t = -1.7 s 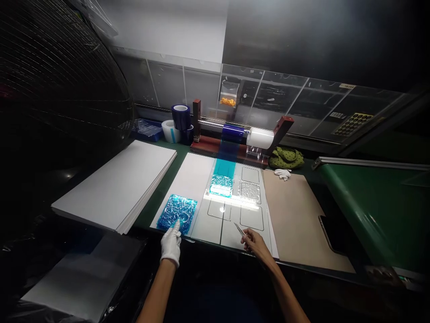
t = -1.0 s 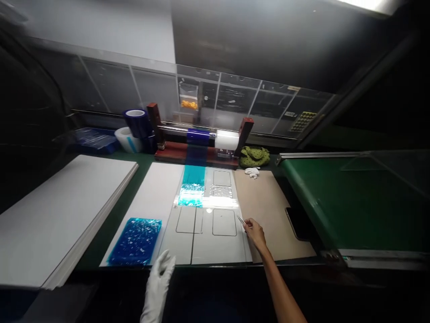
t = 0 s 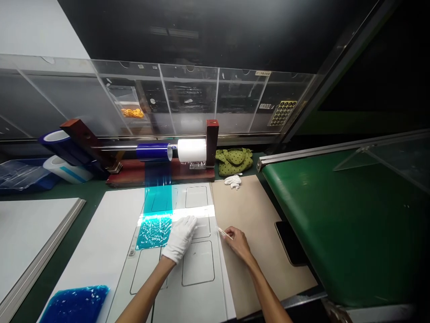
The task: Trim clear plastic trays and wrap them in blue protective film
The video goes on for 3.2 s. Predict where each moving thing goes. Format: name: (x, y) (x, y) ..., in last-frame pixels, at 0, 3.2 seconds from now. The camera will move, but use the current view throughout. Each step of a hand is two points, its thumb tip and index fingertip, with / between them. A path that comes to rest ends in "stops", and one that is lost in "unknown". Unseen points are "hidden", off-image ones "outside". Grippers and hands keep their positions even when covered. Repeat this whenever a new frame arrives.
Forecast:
clear protective film strip: (198, 214) outside

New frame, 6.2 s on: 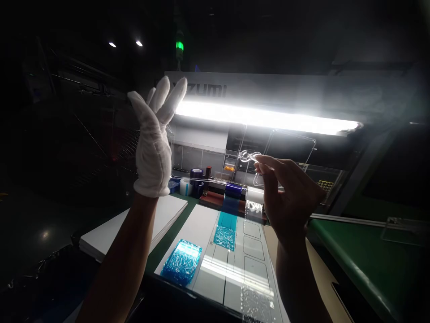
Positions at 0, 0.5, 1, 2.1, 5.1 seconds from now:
clear plastic tray: (199, 153) (197, 168) (192, 193) (200, 244) hidden
clear plastic tray: (288, 160) (282, 176) (271, 193) (256, 257) (277, 243)
clear S-shaped plastic sprue: (249, 157) (242, 176) (235, 193) (219, 246) (264, 236)
left hand: (165, 111)/(172, 70) (188, 152)/(189, 122) unknown
right hand: (262, 169)/(253, 161) (251, 188)/(244, 182) (244, 207)/(237, 204) (251, 288)/(242, 218) (300, 266)/(297, 270)

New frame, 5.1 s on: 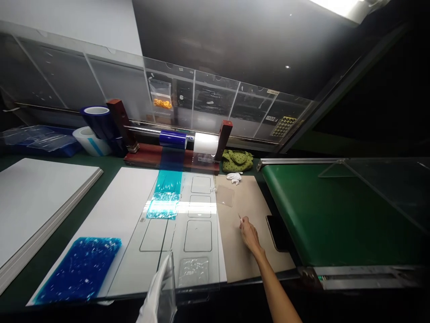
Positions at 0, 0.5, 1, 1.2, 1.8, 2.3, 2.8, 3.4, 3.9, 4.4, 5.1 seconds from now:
utility knife: (243, 222) outside outside outside outside (238, 236) (244, 246) stops
clear plastic tray: hidden outside outside outside outside outside outside (196, 237) (197, 236) stops
clear plastic tray: (226, 196) (226, 196) (226, 196) (226, 196) (226, 196) (226, 196) (226, 196) (226, 196) (226, 196) (224, 196) (214, 228)
clear S-shaped plastic sprue: (213, 189) (213, 189) (213, 189) (213, 189) (213, 189) (213, 189) (213, 189) (213, 189) (213, 189) (215, 193) (223, 222)
right hand: (242, 221)/(239, 222) outside unknown

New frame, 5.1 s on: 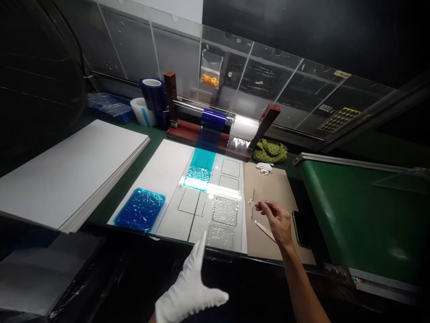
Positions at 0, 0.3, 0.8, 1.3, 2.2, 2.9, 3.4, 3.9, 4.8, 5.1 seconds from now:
utility knife: (265, 231) (265, 231) (265, 231) (265, 231) (265, 231) (265, 231) (265, 231) (258, 221) (195, 319) (199, 322)
clear plastic tray: (245, 206) (201, 271) (182, 278) (180, 266) (196, 289) hidden hidden hidden outside outside
clear S-shaped plastic sprue: (254, 204) (219, 289) (199, 292) (196, 280) (214, 312) hidden hidden hidden hidden hidden
left hand: (214, 295)/(203, 236) outside/(190, 245) outside/(195, 265) (190, 316)/(194, 266) outside/(213, 279) unknown
right hand: (261, 204)/(257, 203) (233, 274)/(226, 275) (209, 281)/(197, 280) (199, 277)/(195, 280) (225, 300)/(228, 304) outside (280, 259)/(279, 258) (259, 224)/(254, 225) outside outside

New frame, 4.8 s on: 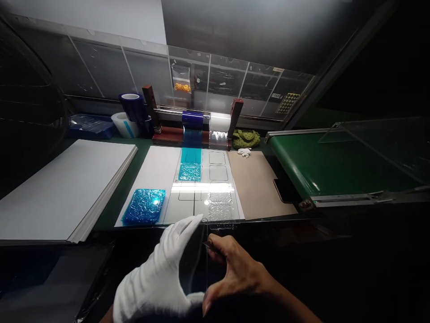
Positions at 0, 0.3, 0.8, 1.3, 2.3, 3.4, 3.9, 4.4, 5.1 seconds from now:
utility knife: (211, 245) (214, 246) (223, 238) (222, 223) (264, 193) stops
clear plastic tray: (197, 260) (199, 255) (200, 242) (200, 222) (211, 206) outside hidden (267, 23) (223, 167)
left hand: (204, 292)/(198, 219) (208, 289)/(205, 215) (203, 263)/(201, 204) (201, 231)/(198, 190) (218, 209)/(192, 187) (196, 132)/(180, 83) (199, 126)/(180, 72) (217, 128)/(202, 90) (213, 177)/(210, 173)
right hand: outside/(215, 262) (199, 313)/(214, 263) (209, 272)/(231, 249) (220, 220)/(222, 230) (220, 228)/(229, 182) unknown

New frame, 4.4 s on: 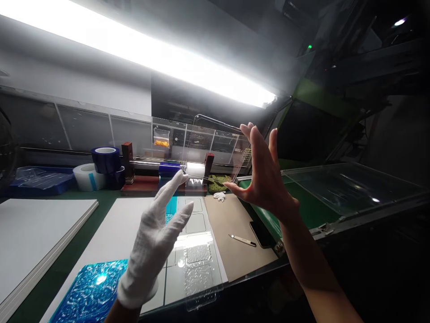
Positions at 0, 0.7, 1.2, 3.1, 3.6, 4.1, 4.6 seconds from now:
clear plastic tray: (218, 151) (201, 217) (197, 222) stops
blue protective film strip: (171, 209) (171, 209) (171, 209) (167, 236) (161, 248) stops
left hand: (194, 204)/(182, 174) (191, 233)/(188, 228) (189, 255)/(186, 254) (156, 258)/(147, 262) (137, 322)/outside outside (175, 293)/(179, 282)
right hand: (226, 177)/(255, 129) (209, 224)/(208, 198) (207, 228)/(202, 208) (173, 265)/(174, 285) outside (220, 268)/(219, 271) (238, 237)/(236, 241)

